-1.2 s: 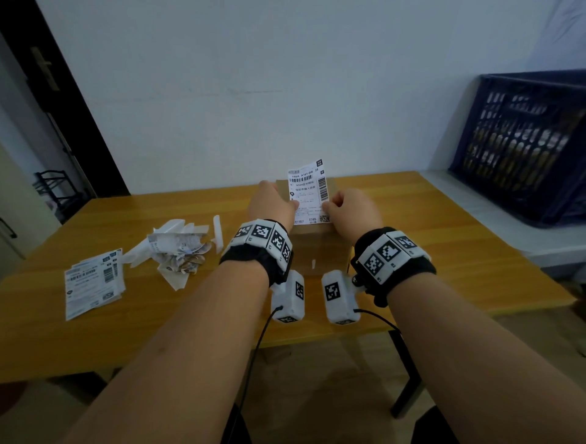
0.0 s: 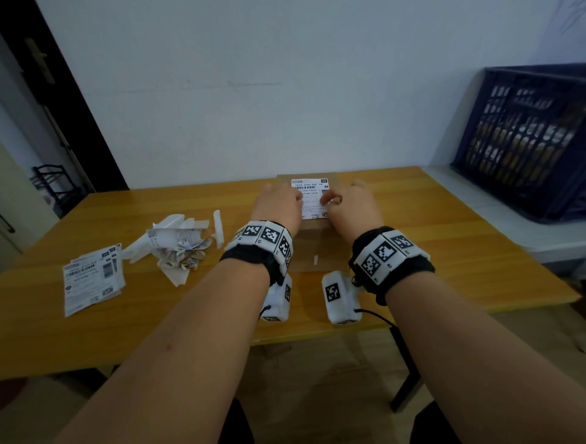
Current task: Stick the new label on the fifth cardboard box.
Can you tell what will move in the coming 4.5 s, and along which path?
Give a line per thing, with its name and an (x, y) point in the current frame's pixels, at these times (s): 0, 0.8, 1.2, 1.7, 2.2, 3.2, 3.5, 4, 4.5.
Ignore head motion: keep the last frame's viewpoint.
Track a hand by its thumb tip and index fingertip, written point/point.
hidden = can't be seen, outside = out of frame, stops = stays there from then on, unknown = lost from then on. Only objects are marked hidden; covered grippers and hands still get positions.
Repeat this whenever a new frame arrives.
white shipping label: (310, 198) (318, 200) (317, 201) (313, 200) (313, 200) (313, 185) (304, 176) (297, 190) (314, 174)
brown cardboard box: (312, 222) (312, 222) (312, 222) (312, 222) (315, 223) (312, 191) (302, 173) (293, 183) (312, 175)
left hand: (299, 193)/(300, 201) (303, 195)/(311, 184) (303, 194)/(305, 177) (303, 200)/(303, 189) (294, 198)/(291, 199) (296, 201)/(281, 198) (289, 198)/(271, 189) (263, 141)/(268, 174) (295, 190)/(280, 181)
right hand: (334, 203)/(319, 201) (327, 192)/(322, 180) (329, 192)/(324, 176) (321, 191)/(322, 183) (317, 209)/(327, 189) (333, 210)/(335, 204) (328, 207)/(336, 181) (321, 218)/(328, 187) (330, 190)/(338, 183)

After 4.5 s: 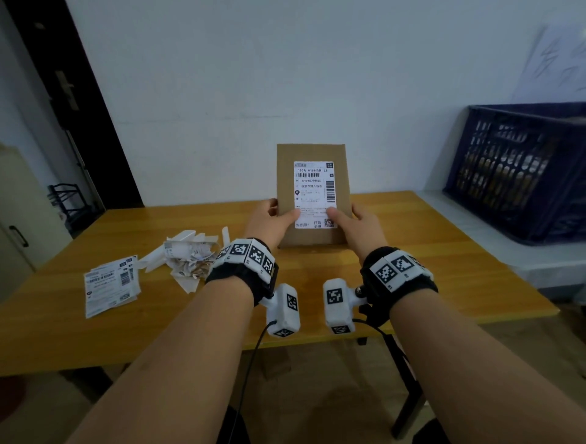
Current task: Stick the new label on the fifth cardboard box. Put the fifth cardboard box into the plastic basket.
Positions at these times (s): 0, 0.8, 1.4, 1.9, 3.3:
white shipping label: (315, 195) (313, 210) (327, 190) (430, 94) outside
brown cardboard box: (313, 196) (314, 229) (326, 196) (427, 97) outside
left hand: (298, 208)/(285, 201) (294, 213)/(289, 226) (310, 201)/(305, 200) (406, 104)/(394, 103) outside
right hand: (329, 209)/(336, 203) (336, 210)/(347, 222) (344, 205)/(351, 204) (447, 109)/(456, 113) outside

